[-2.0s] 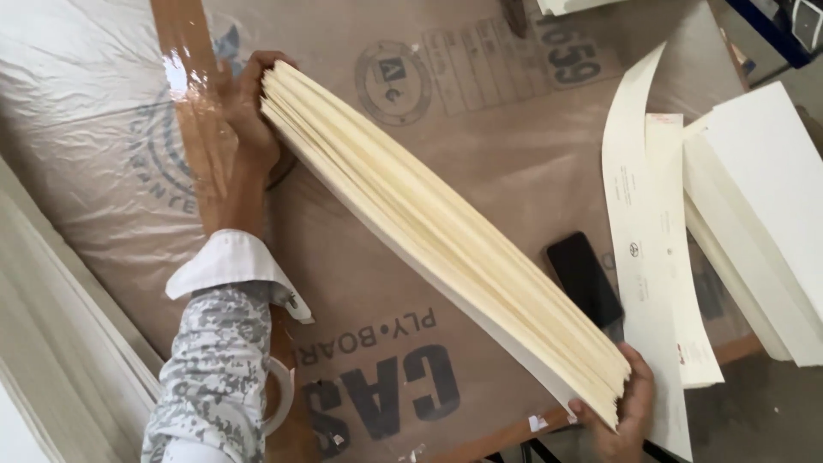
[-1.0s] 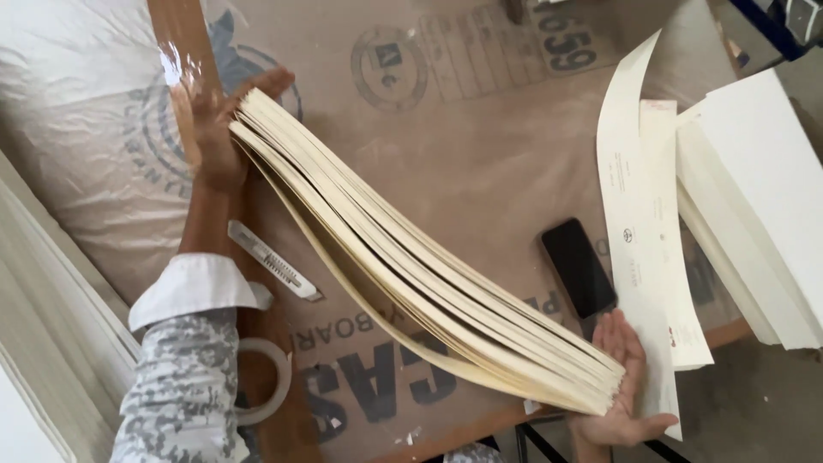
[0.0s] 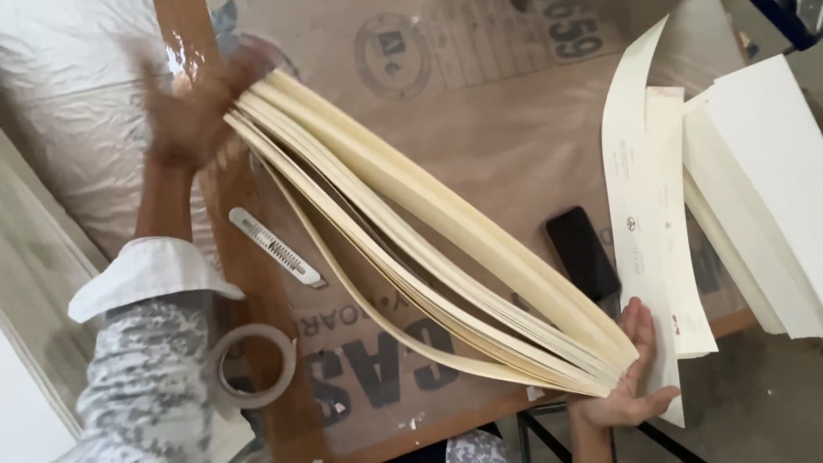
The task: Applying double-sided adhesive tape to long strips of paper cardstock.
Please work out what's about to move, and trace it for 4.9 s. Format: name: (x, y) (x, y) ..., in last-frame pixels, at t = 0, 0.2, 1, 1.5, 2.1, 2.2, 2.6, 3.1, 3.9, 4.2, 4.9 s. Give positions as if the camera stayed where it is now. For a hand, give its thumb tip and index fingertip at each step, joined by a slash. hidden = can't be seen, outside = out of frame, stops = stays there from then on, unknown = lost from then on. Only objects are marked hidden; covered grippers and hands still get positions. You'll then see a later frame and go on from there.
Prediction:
stack of long cream cardstock strips: (424, 251) (426, 252) (423, 257) (430, 255) (431, 233) (438, 231) (419, 222) (430, 235) (452, 250) (465, 257) (460, 263)
left hand: (135, 62)/(249, 52) (131, 35)/(233, 14) (120, 58)/(260, 60) (189, 88)/(282, 88) (179, 92)/(245, 97) (188, 94)/(251, 103) (194, 121)/(236, 115) (158, 140)/(243, 125) (372, 230)/(409, 164) (346, 209)/(369, 170) (291, 190)/(279, 119)
right hand: (675, 388)/(644, 310) (677, 388)/(639, 313) (675, 386)/(630, 315) (663, 434)/(634, 336) (437, 384)/(541, 292) (445, 319)/(534, 252) (543, 338)/(601, 307) (529, 336)/(599, 296) (493, 310)/(536, 290) (494, 316)/(538, 300) (623, 419)/(649, 363)

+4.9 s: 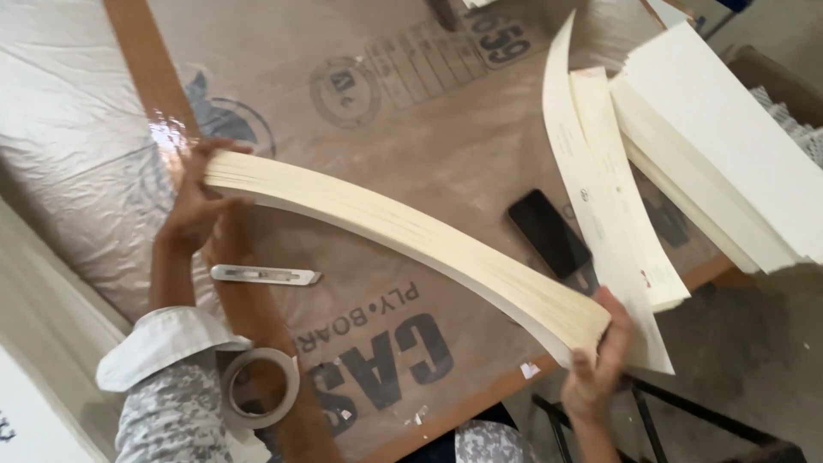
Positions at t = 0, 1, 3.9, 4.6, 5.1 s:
stack of long cream cardstock strips: (411, 238) (407, 229) (367, 270) (360, 271) (368, 253)
left hand: (254, 205)/(232, 145) (244, 207)/(222, 156) (475, 454)/(471, 458) (321, 283)/(301, 247) (269, 110)/(305, 104)
right hand: (581, 347)/(604, 296) (555, 339)/(581, 301) (401, 200)/(405, 191) (399, 200)/(396, 199) (358, 95)/(354, 114)

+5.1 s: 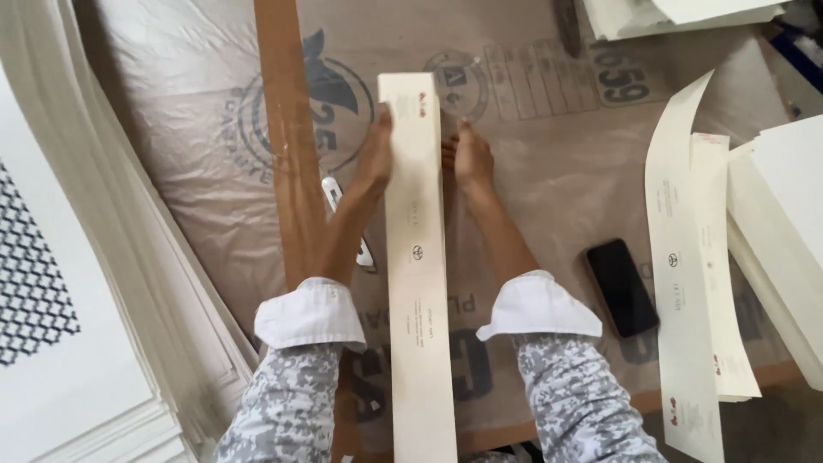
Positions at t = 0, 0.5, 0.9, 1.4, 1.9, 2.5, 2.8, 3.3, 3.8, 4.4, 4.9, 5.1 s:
stack of long cream cardstock strips: (418, 270) (419, 270) (417, 267) (418, 232) (409, 252) (430, 324) (430, 337) (430, 356) (430, 330) (445, 402) stops
roll of double-sided tape: (297, 370) (297, 370) (297, 370) (297, 370) (297, 370) (297, 370) (297, 370) (297, 370) (297, 370) (326, 379) (371, 438) (375, 435)
left hand: (383, 107)/(411, 111) (389, 113)/(403, 122) (394, 132)/(377, 128) (396, 125)/(379, 135) (419, 347)/(380, 348) outside outside outside outside (326, 428)/(332, 413) outside outside
right hand: (463, 119)/(448, 134) (430, 111)/(427, 135) (412, 104)/(411, 120) (394, 74)/(397, 92) (474, 320)/(477, 317) outside/(476, 431) outside/(476, 449) outside/(472, 456) outside/(475, 454) (488, 430)/(486, 407) (423, 457)/(422, 423) (430, 450)/(431, 428)

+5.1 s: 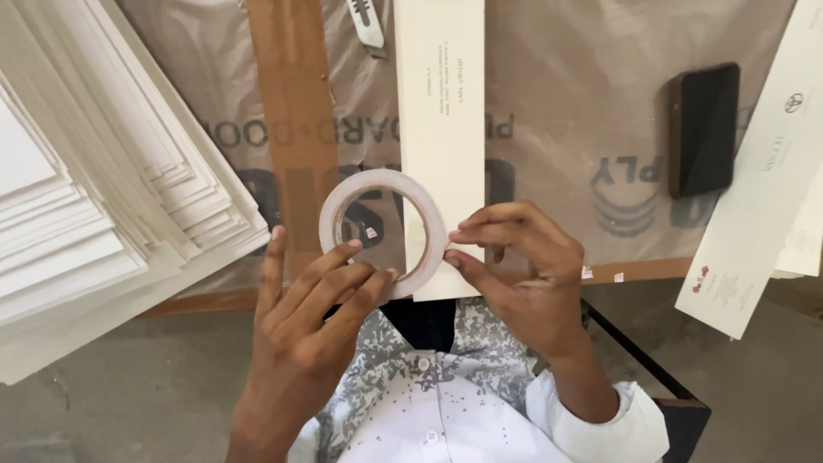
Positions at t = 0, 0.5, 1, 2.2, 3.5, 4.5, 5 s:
roll of double-sided tape: (382, 233) (363, 318) (360, 313) (358, 307) (364, 303) (323, 339) (338, 292)
left hand: (370, 295)/(386, 276) (402, 307)/(376, 302) (403, 294)/(383, 283) (401, 288)/(378, 280) (399, 291)/(382, 283) (338, 358)/(315, 328) (340, 317)/(314, 281)
right hand: (450, 255)/(459, 232) (503, 295)/(502, 291) (498, 287)/(501, 284) (491, 285)/(502, 292) (457, 311)/(426, 289) (448, 300)/(490, 252) (469, 262)/(507, 237)

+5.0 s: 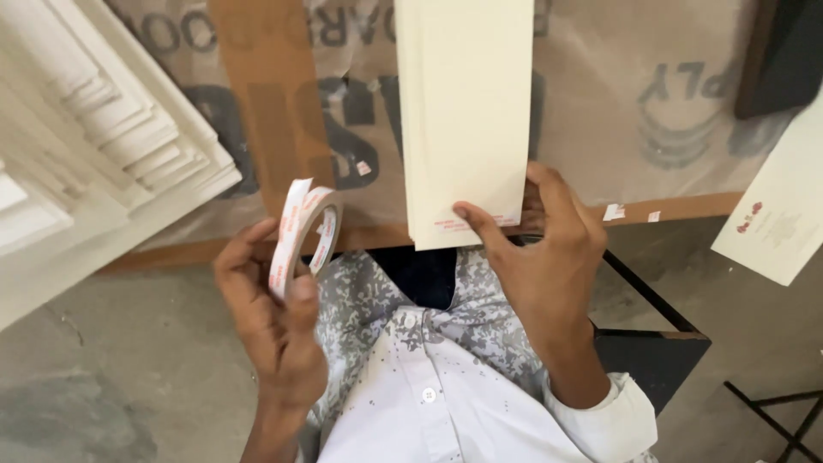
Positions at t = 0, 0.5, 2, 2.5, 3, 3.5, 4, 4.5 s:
roll of double-sided tape: (306, 242) (316, 245) (316, 217) (317, 218) (318, 217) (318, 218) (318, 217) (335, 260)
long cream cardstock strip: (469, 109) (582, 81) (575, 123) stops
left hand: (301, 277)/(269, 233) (297, 282)/(259, 231) (391, 236)/(373, 211) (389, 236)/(371, 213) (388, 237)/(370, 214) (388, 237)/(372, 215) (386, 235)/(369, 216) (390, 290)/(392, 269)
right hand: (464, 204)/(512, 171) (586, 181)/(614, 165) (502, 233)/(509, 227) (500, 233)/(507, 227) (495, 232)/(502, 228) (482, 246)/(473, 231) (446, 250)/(416, 230) (456, 252)/(417, 217)

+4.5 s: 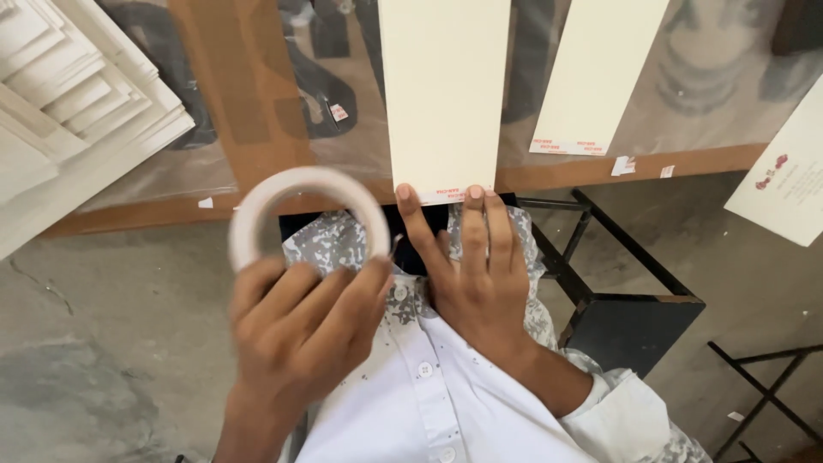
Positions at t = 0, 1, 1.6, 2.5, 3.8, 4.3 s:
roll of double-sided tape: (310, 239) (249, 214) (247, 204) (257, 139) (312, 193) (297, 224)
long cream cardstock strip: (445, 90) (484, 23) (633, 12) outside stops
long cream cardstock strip: hidden hidden (475, 20) outside outside outside
left hand: (375, 273)/(376, 251) (321, 238)/(293, 209) (322, 233)/(286, 196) (414, 213)/(372, 150) (417, 248)/(374, 198) (402, 283)/(379, 266)
right hand: (451, 228)/(406, 188) (520, 204)/(540, 176) (625, 179)/(625, 185) (523, 127)/(563, 69) (453, 227)/(488, 168) (460, 260)/(493, 200)

